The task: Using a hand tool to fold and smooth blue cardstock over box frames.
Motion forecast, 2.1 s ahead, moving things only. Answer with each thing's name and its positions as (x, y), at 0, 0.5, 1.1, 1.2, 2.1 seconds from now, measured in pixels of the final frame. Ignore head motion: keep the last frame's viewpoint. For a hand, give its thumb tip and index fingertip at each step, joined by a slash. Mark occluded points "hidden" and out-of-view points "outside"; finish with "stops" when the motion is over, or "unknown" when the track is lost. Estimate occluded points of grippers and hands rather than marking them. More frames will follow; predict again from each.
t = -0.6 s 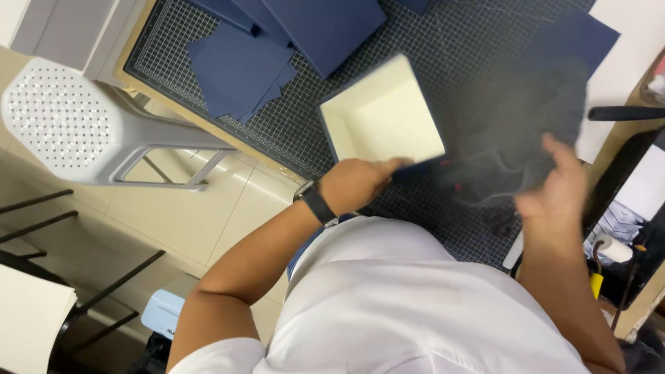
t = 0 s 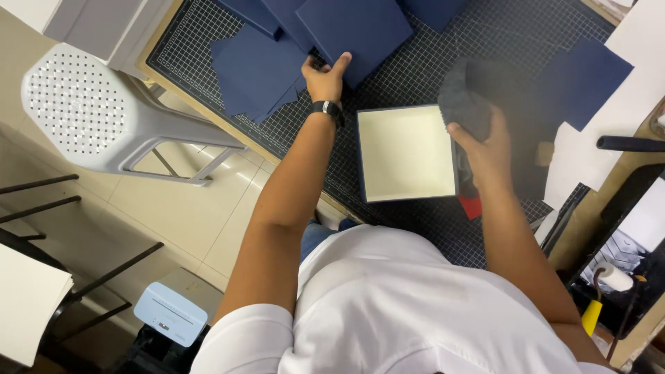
square blue box lid: (355, 30) (450, 41) (473, 87) (446, 74) (418, 152)
dark gray cloth: (473, 104) (464, 98) (526, 117) (523, 102) (506, 78)
left hand: (348, 54)/(311, 59) (415, 120)/(418, 106) (426, 143)/(416, 90) (410, 119)/(394, 75) (385, 155)/(355, 121)
right hand: (452, 126)/(481, 100) (434, 148)/(442, 90) (581, 32)/(617, 48) (532, 78)/(538, 74) (470, 161)/(481, 127)

